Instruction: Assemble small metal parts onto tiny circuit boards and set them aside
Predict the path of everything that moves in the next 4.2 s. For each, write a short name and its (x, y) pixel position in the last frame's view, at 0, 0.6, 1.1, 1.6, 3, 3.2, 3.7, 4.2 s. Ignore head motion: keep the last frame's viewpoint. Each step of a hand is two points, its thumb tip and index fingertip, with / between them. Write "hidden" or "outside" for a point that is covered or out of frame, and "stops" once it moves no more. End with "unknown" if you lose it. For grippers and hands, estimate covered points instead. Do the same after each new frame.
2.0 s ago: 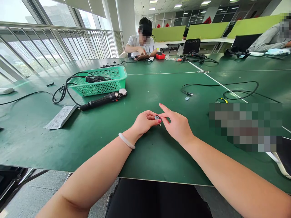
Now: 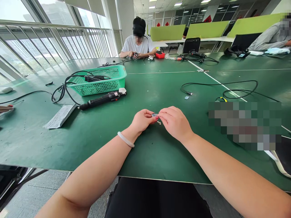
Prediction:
left hand: (161, 118)/(155, 116) (156, 116)/(153, 115) (158, 117)/(153, 115) (158, 118)/(153, 115) (155, 117)/(153, 113) stops
right hand: (161, 116)/(157, 118) (161, 121)/(158, 122) (160, 123)/(157, 125) (160, 120)/(158, 123) (158, 125)/(158, 128) (160, 124)/(159, 127) (164, 117)/(162, 118) (163, 118)/(157, 115)

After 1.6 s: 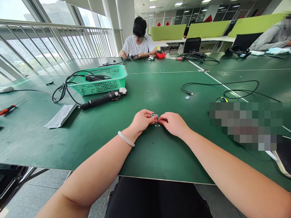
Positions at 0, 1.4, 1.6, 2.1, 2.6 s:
small metal part: (157, 125) (157, 127) (158, 125) (162, 118) (161, 119)
right hand: (161, 120)/(158, 123) (159, 125)/(158, 128) (161, 123)/(160, 127) (165, 116)/(162, 118) (164, 118)/(158, 115)

